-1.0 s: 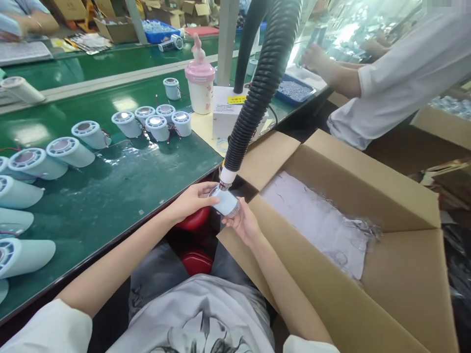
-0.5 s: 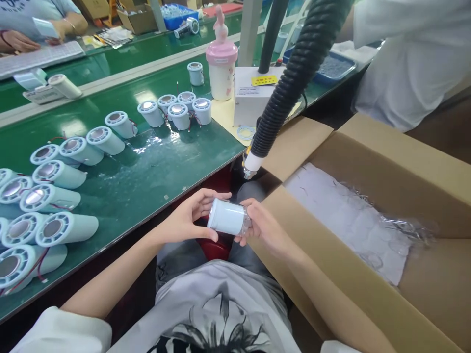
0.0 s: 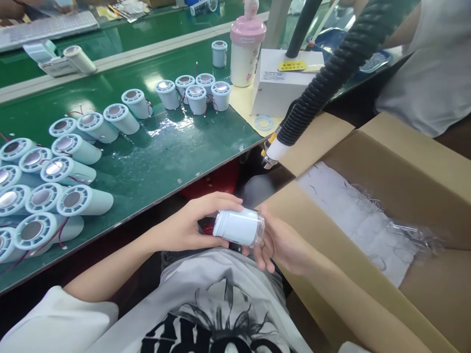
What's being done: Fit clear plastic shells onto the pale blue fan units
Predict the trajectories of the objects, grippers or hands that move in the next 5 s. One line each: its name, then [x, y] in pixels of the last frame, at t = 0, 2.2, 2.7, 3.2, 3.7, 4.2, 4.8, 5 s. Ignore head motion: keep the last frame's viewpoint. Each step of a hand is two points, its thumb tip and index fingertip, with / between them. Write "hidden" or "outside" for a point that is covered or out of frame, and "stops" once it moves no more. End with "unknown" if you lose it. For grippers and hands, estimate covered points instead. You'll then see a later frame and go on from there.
pale blue fan unit: [235, 227] [161, 56] stops
pale blue fan unit: [168, 94] [168, 94] [150, 123] [179, 172] [209, 222] [218, 218] [219, 222] [218, 224]
clear plastic shell: hidden hidden hidden [228, 204] [234, 216] [228, 218] [229, 222] [228, 224]
left hand: [225, 248]/[243, 210] [167, 79]/[164, 77] [153, 102]/[164, 122] unknown

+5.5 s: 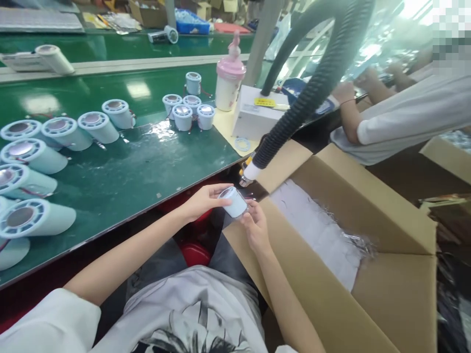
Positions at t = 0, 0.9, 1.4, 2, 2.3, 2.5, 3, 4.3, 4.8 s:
pale blue fan unit: [233, 201] [210, 237] [208, 244] [209, 247] [211, 245] [211, 243] [210, 242] [150, 81] [150, 81]
clear plastic shell: [238, 208] [220, 239] [217, 246] [219, 249] [220, 246] [219, 244] [216, 243] hidden hidden
left hand: [232, 204]/[235, 187] [201, 262]/[219, 214] [197, 273]/[218, 219] [194, 278]/[217, 223] [198, 272]/[216, 225] [201, 268]/[215, 223] [198, 266]/[216, 218] [120, 103]/[104, 105] [112, 94]/[121, 106]
right hand: [244, 212]/[243, 203] [225, 253]/[224, 225] [227, 239]/[222, 229] [226, 222]/[218, 239] [226, 222]/[209, 256] [228, 222]/[213, 246] [226, 250]/[217, 229] unknown

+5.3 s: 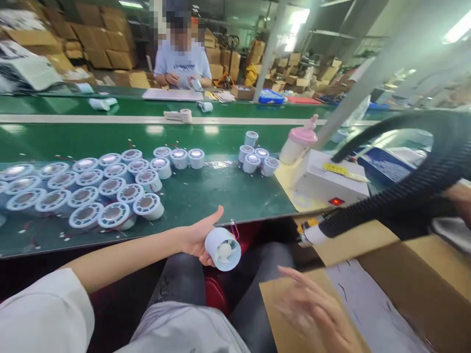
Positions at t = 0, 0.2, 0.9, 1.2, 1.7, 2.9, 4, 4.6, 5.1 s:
pale blue fan unit: [222, 248] [222, 266] [234, 257] [234, 260] [233, 261] [244, 270] [243, 275] [287, 251] [276, 265]
clear plastic shell: hidden [254, 268] [248, 266] [246, 268] [251, 275] [253, 276] [254, 281] [291, 262] [284, 275]
left hand: [220, 203]/[229, 248] [230, 217]/[234, 266] [239, 284]/[247, 245] [238, 283]/[245, 249] [243, 265]/[246, 258] [235, 294]/[255, 250] [229, 300]/[255, 256] [288, 255]/[294, 234] [261, 283]/[283, 251]
right hand: [296, 308]/[271, 284] [246, 283]/[237, 256] [250, 267]/[246, 269] [250, 269]/[248, 274] [241, 276]/[241, 276] [253, 295]/[257, 266] [264, 263]/[255, 272] [297, 252]/[285, 251] [290, 261]/[272, 273]

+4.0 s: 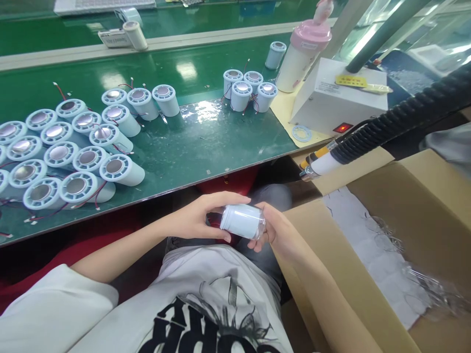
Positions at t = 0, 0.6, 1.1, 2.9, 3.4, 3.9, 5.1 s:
pale blue fan unit: [241, 221] [272, 191] [258, 205] [198, 73] [254, 56] stops
clear plastic shell: [252, 224] [287, 198] [281, 211] hidden hidden hidden hidden
pale blue fan unit: [166, 100] [166, 100] [166, 100] [166, 100] [162, 101] [216, 196] [237, 209]
left hand: [229, 244]/[251, 201] [284, 192]/[290, 171] [259, 222]/[281, 190] [205, 58]/[200, 55] [179, 109]/[165, 99] [223, 169]/[228, 182] [238, 225]/[246, 193]
right hand: [261, 205]/[252, 215] [292, 188]/[280, 189] [286, 198]/[269, 211] unknown

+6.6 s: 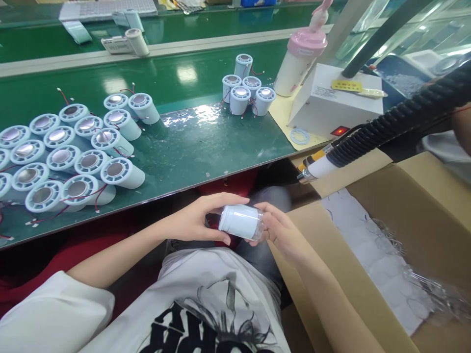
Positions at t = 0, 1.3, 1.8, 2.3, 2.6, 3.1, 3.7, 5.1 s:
pale blue fan unit: [239, 222] [286, 190] [271, 210] [270, 204] [285, 187] [276, 207] [269, 235] [264, 238]
clear plastic shell: [252, 225] [294, 198] [285, 215] [284, 210] [298, 195] [293, 213] [289, 243] [300, 254]
left hand: [230, 245]/[249, 200] [283, 201]/[301, 174] [273, 221]/[282, 193] [264, 219]/[281, 185] [279, 195]/[296, 176] [271, 221]/[285, 191] [258, 257]/[274, 218] [250, 252]/[291, 250]
right hand: [260, 210]/[253, 213] [296, 189]/[279, 188] [284, 236]/[290, 200] [279, 226]/[287, 198] [288, 203]/[295, 186] [286, 230]/[295, 202] [285, 258]/[294, 229] [304, 275]/[306, 239]

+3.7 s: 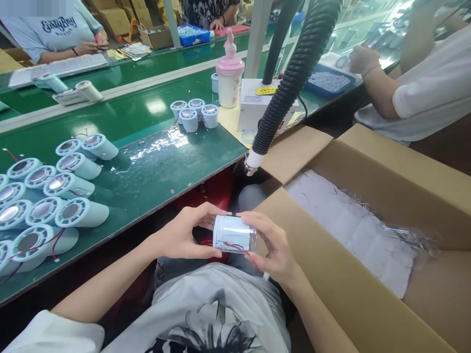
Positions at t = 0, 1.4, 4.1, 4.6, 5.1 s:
pale blue fan unit: [232, 234] [224, 239] [162, 90] [170, 87] [181, 83]
clear plastic shell: [244, 236] [252, 243] hidden hidden hidden
pale blue fan unit: [179, 109] [179, 109] hidden [165, 87] [240, 156]
left hand: [220, 258]/[229, 217] [214, 256]/[237, 241] [181, 108]/[179, 105] [181, 87]/[171, 73] [251, 102]/[263, 132]
right hand: [244, 251]/[243, 221] [258, 261]/[254, 228] unknown

